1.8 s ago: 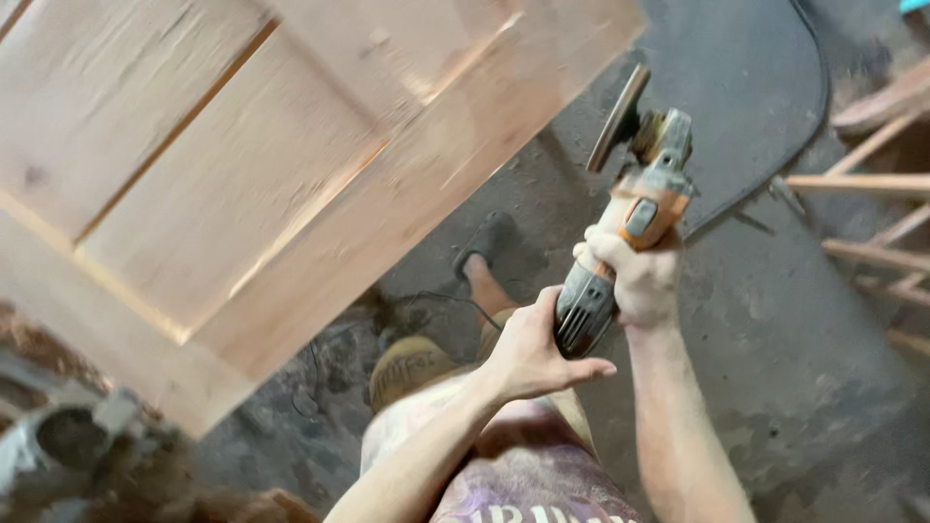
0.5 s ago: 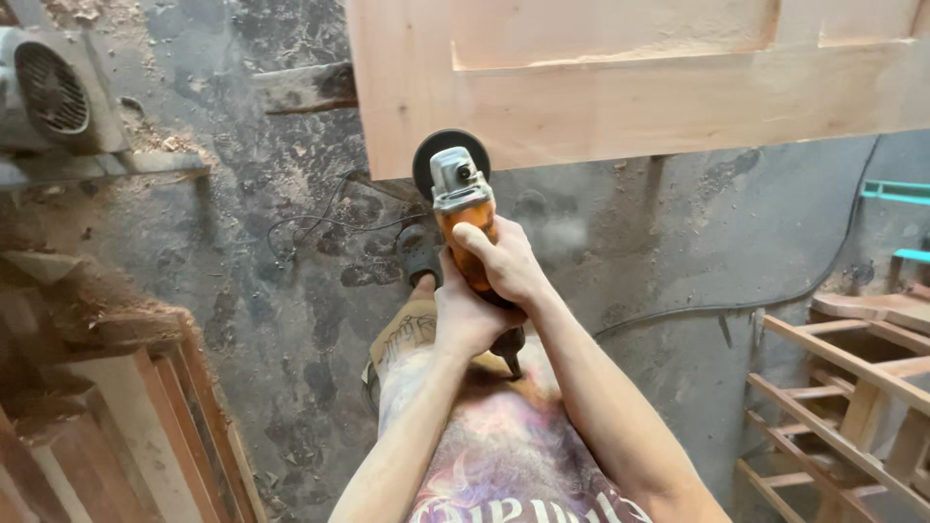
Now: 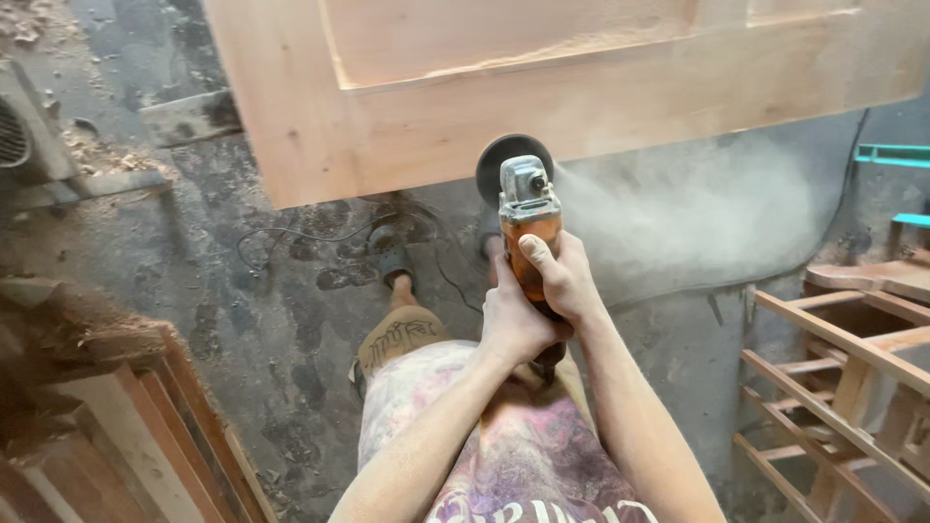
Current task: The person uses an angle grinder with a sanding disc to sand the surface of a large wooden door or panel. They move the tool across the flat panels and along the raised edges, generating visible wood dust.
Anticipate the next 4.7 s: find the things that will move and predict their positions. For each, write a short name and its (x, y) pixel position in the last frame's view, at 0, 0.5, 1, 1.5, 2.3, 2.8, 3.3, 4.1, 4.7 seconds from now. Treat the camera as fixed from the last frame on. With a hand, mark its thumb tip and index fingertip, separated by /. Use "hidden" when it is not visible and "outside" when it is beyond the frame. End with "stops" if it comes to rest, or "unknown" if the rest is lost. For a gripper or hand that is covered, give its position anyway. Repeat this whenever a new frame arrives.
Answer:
orange and grey corded angle grinder: (530, 232) (700, 200) (600, 176) (449, 195) (555, 169) (710, 137) (610, 123) (408, 157) (508, 151)
left hand: (574, 321)/(514, 260) (711, 298)/(662, 229) (630, 270)/(572, 206) (493, 284)/(432, 221) (577, 270)/(531, 203) (709, 240)/(663, 168) (616, 229)/(572, 155) (449, 254)/(399, 197) (541, 242)/(491, 186)
right hand: (525, 239)/(515, 234) (716, 200)/(678, 196) (601, 178)/(576, 177) (439, 201)/(441, 201) (550, 175)/(540, 179) (719, 135)/(681, 139) (615, 119)/(589, 129) (395, 157)/(405, 168) (501, 154)/(496, 162)

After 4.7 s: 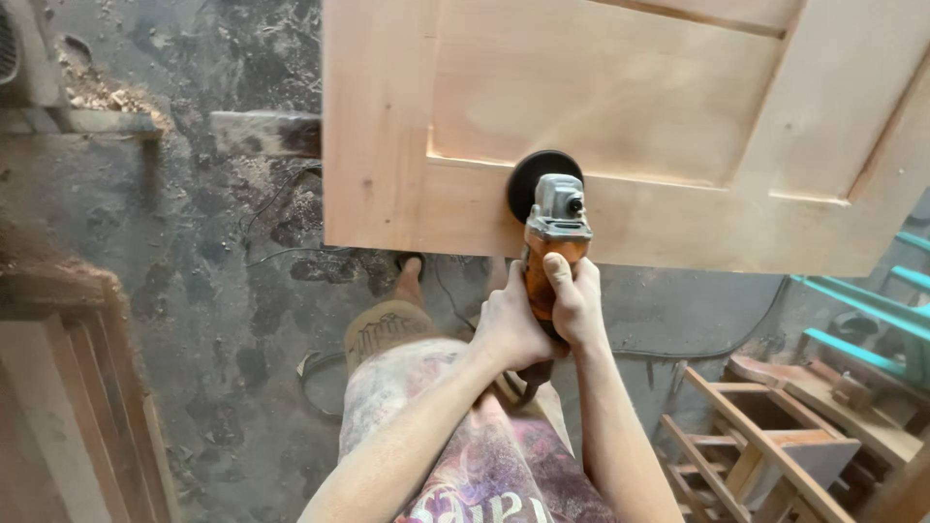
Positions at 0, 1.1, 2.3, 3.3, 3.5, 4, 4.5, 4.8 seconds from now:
orange and grey corded angle grinder: (555, 250) (742, 280) (642, 314) (769, 314) (683, 304) (680, 287) (817, 297) (843, 303)
left hand: (569, 342)/(529, 273) (728, 361)/(701, 287) (672, 397)/(624, 329) (762, 393)/(732, 327) (691, 383)/(656, 315) (714, 358)/(684, 300) (844, 375)/(798, 308) (860, 379)/(815, 317)
right hand: (553, 257)/(537, 250) (755, 286)/(713, 271) (644, 325)/(634, 305) (777, 315)/(745, 302) (688, 314)/(677, 297) (685, 299)/(681, 282) (826, 304)/(810, 283) (856, 307)/(826, 292)

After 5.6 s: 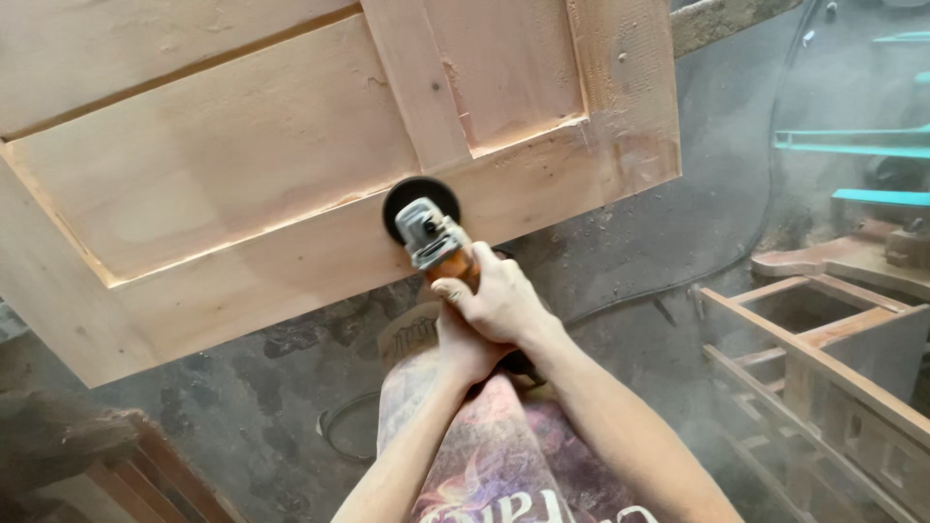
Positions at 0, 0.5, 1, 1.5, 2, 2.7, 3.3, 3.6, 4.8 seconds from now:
orange and grey corded angle grinder: (445, 261) (604, 205) (517, 219) (525, 230) (649, 184) (366, 307) (547, 264) (607, 242) (516, 237)
left hand: (527, 317)/(488, 277) (643, 294)/(590, 226) (561, 302)/(509, 239) (570, 302)/(520, 244) (655, 286)/(616, 218) (453, 346)/(417, 314) (605, 321)/(567, 285) (665, 302)/(617, 255) (583, 293)/(564, 264)
right hand: (439, 280)/(464, 257) (598, 213)/(598, 203) (505, 227)/(517, 208) (509, 239)/(521, 218) (651, 187)/(636, 184) (348, 332)/(380, 296) (542, 278)/(560, 260) (610, 247)/(622, 229) (516, 254)/(544, 233)

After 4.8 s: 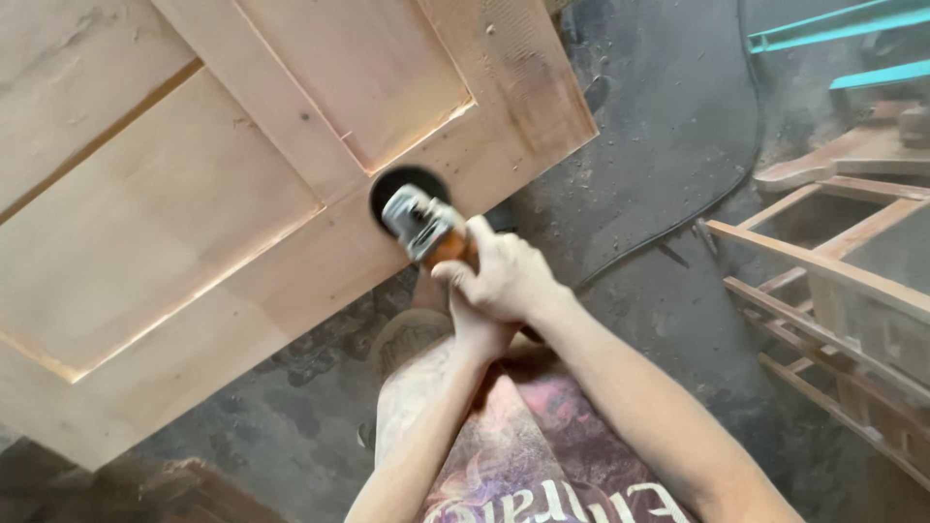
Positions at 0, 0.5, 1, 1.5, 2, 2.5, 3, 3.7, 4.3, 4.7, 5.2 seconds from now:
orange and grey corded angle grinder: (443, 247) (584, 156) (476, 264) (622, 185) (547, 241) (627, 188) (451, 269) (424, 284) (525, 231) (277, 369) (212, 425)
left hand: (529, 285)/(503, 260) (626, 248)/(574, 171) (550, 315)/(532, 283) (651, 270)/(609, 205) (602, 304)/(574, 269) (641, 281)/(606, 206) (497, 345)/(446, 277) (513, 333)/(467, 295) (541, 331)/(508, 261) (324, 446)/(292, 373) (301, 455)/(266, 416)
right hand: (439, 268)/(470, 236) (580, 162)/(589, 142) (469, 285)/(498, 253) (619, 189)/(628, 178) (546, 259)/(566, 234) (628, 190)/(625, 170) (433, 287)/(451, 254) (415, 308)/(428, 271) (522, 234)/(528, 218) (258, 382)/(277, 349) (183, 462)/(208, 424)

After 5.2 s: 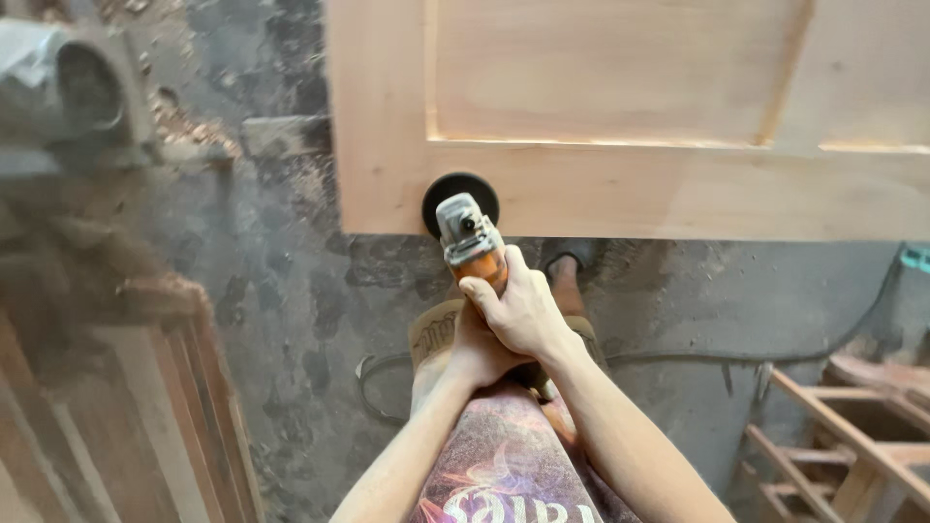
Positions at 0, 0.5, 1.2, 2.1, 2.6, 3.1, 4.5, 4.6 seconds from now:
orange and grey corded angle grinder: (478, 264) (755, 295) outside outside outside outside outside outside
left hand: (540, 344)/(505, 289) (778, 373)/(739, 313) outside outside outside outside outside outside
right hand: (468, 280)/(489, 260) (763, 303)/(759, 288) outside outside outside outside outside outside

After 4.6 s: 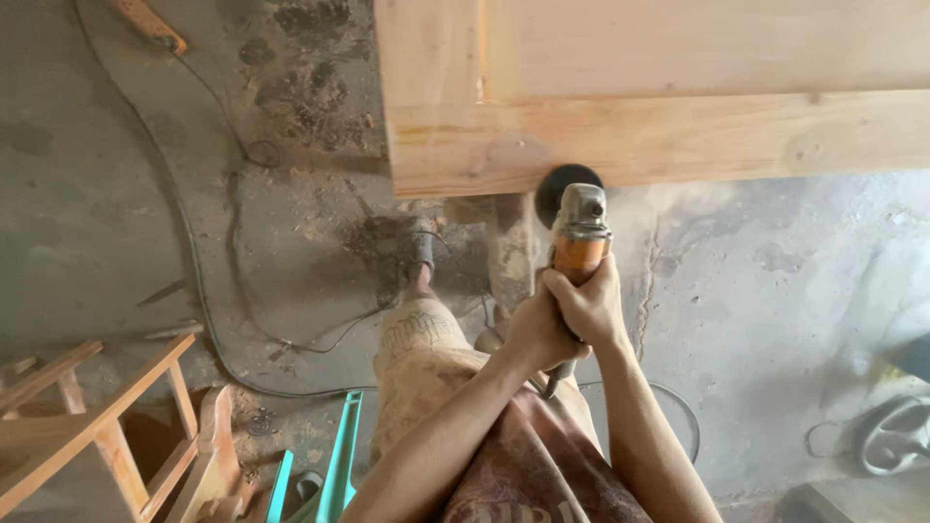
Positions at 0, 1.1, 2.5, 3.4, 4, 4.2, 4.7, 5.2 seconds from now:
orange and grey corded angle grinder: (578, 253) (419, 218) (499, 225) (474, 239) (722, 218) (736, 202) (518, 188) (533, 192)
left hand: (586, 342)/(557, 280) (483, 294)/(438, 243) (536, 299)/(514, 261) (545, 311)/(524, 272) (716, 306)/(680, 244) (701, 291)/(684, 232) (550, 274)/(517, 224) (583, 273)/(552, 226)
right hand: (551, 274)/(578, 248) (410, 257)/(438, 223) (479, 256)/(504, 216) (465, 273)/(495, 237) (695, 230)/(715, 214) (706, 213)/(720, 198) (496, 213)/(527, 177) (509, 217)/(543, 178)

